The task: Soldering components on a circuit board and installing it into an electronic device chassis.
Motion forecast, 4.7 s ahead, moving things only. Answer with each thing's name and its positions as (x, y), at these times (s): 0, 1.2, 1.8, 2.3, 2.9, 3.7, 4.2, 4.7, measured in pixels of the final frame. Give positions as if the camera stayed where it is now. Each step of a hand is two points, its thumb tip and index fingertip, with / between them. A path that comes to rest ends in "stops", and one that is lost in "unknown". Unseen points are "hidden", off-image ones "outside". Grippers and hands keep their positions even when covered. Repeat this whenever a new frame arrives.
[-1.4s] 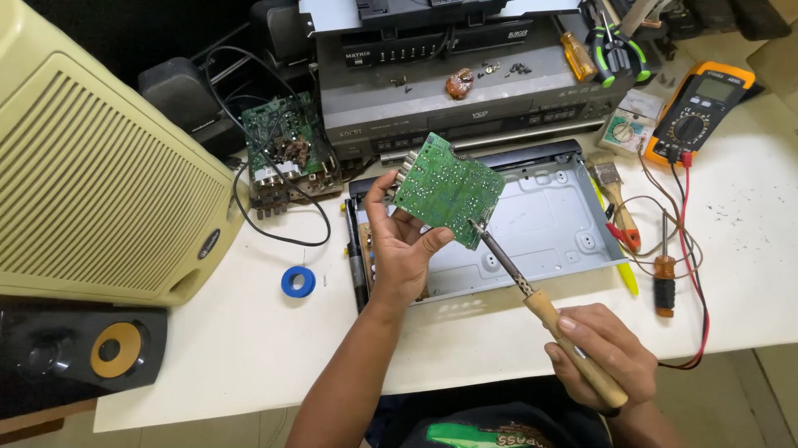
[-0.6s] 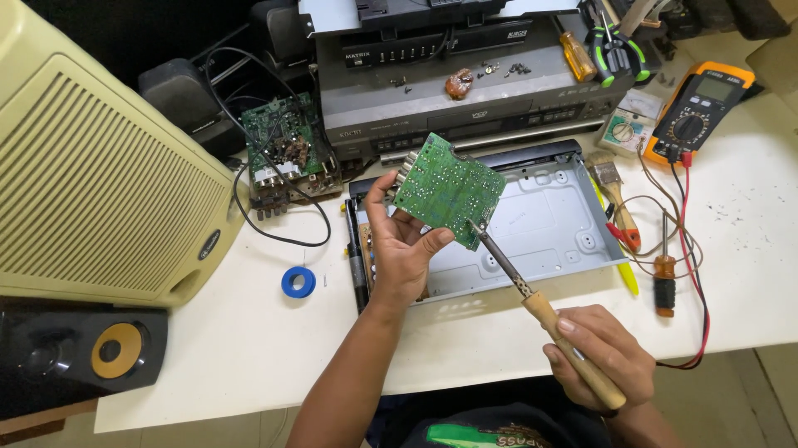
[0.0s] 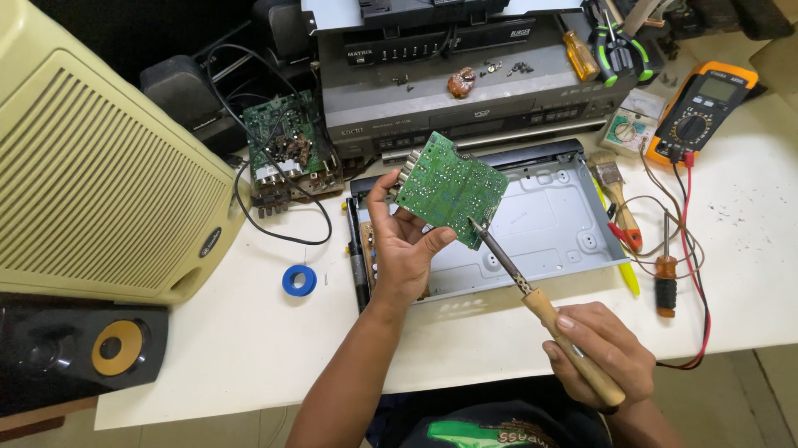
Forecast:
soldering iron with wooden handle: (545, 310) (563, 323) (554, 322) (548, 325) (544, 326) (547, 326) (546, 326) (540, 325)
right hand: (550, 344)/(564, 323) (569, 360)/(587, 341) (560, 359)/(577, 338) (555, 362)/(571, 339) (550, 362)/(566, 341) (553, 362)/(567, 342) (554, 362)/(568, 342) (547, 359)/(561, 339)

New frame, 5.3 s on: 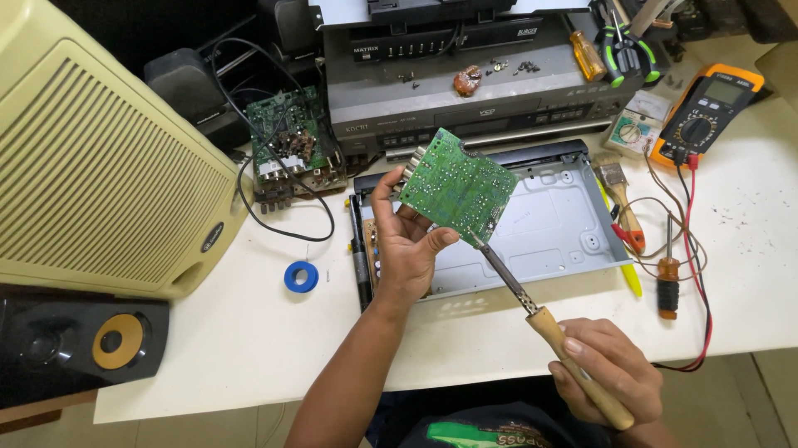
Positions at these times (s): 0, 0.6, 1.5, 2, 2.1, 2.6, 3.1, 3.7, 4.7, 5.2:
soldering iron with wooden handle: (549, 329) (544, 326) (546, 326) (542, 325) (540, 324) (538, 321) (542, 323) (535, 321) (777, 303) (700, 285)
left hand: (455, 233)/(400, 173) (443, 225)/(399, 173) (437, 222)/(398, 174) stops
right hand: (555, 365)/(571, 345) (549, 361)/(564, 341) (552, 363)/(567, 343) (548, 359)/(563, 341) (547, 358)/(561, 341) (543, 356)/(558, 338) (547, 357)/(561, 338) (541, 355)/(554, 337) (756, 357)/(762, 329) (700, 326)/(732, 299)

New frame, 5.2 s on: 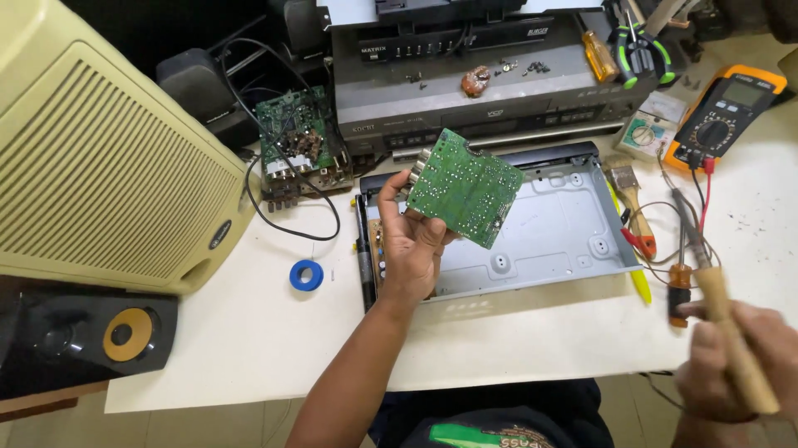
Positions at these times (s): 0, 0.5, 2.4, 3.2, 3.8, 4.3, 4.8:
soldering iron with wooden handle: (714, 292) (553, 331) hidden (558, 328) (558, 328) (555, 328) (548, 331)
right hand: (713, 334)/(747, 308) (566, 369)/(583, 345) unknown

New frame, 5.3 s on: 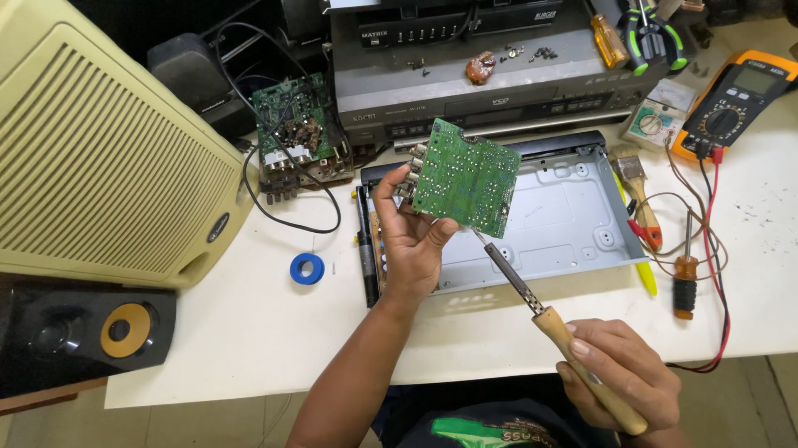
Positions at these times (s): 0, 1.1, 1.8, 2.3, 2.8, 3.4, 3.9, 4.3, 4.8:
soldering iron with wooden handle: (555, 327) (559, 332) (744, 332) (736, 303) (569, 337) (565, 333) (564, 335) (563, 335) (574, 332)
right hand: (562, 364)/(578, 346) (566, 367)/(582, 350) (755, 375)/(739, 346) (758, 330)/(706, 316) (574, 378)/(595, 353) (572, 373)/(593, 353) (570, 372)/(590, 352) (569, 373)/(589, 353) (578, 370)/(600, 352)

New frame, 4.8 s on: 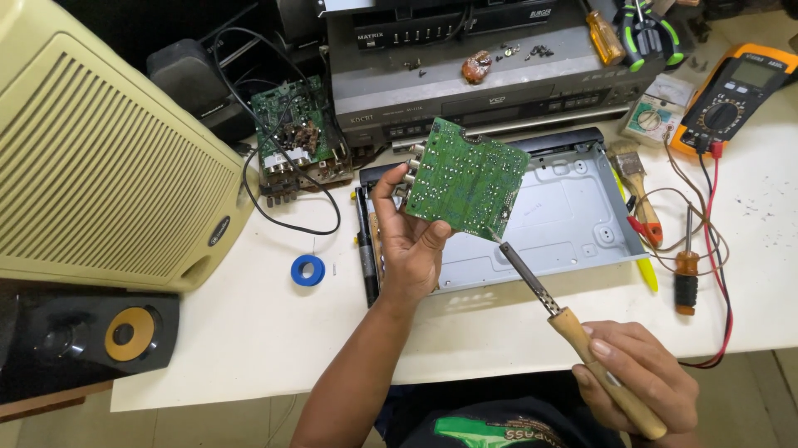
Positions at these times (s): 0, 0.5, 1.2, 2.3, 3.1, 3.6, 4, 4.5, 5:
soldering iron with wooden handle: (572, 329) (570, 326) (569, 327) (795, 267) (576, 320) (573, 323) (569, 323) stops
right hand: (577, 366)/(598, 348) (576, 364)/(597, 344) (575, 364)/(595, 344) (789, 318)/(753, 314) (588, 358)/(606, 341) (582, 360)/(600, 342) (577, 362)/(593, 342) stops

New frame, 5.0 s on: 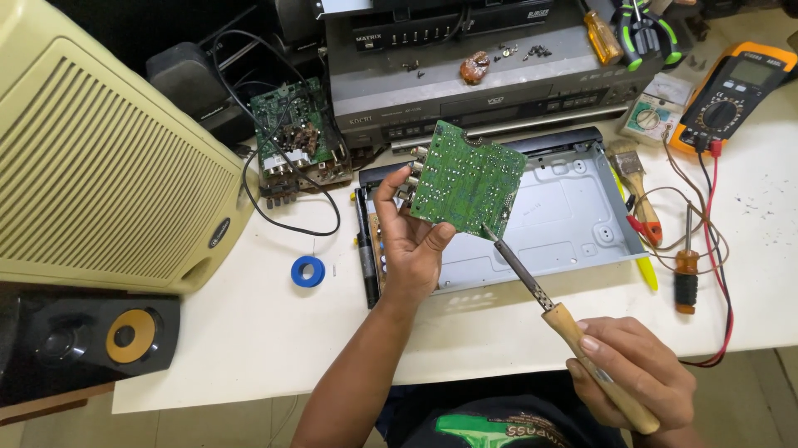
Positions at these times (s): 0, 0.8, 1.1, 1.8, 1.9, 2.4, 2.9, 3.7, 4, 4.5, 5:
soldering iron with wooden handle: (565, 324) (567, 322) (569, 333) (724, 281) (745, 275) (571, 324) (567, 324) (586, 323) (601, 320) (626, 316) (568, 321)

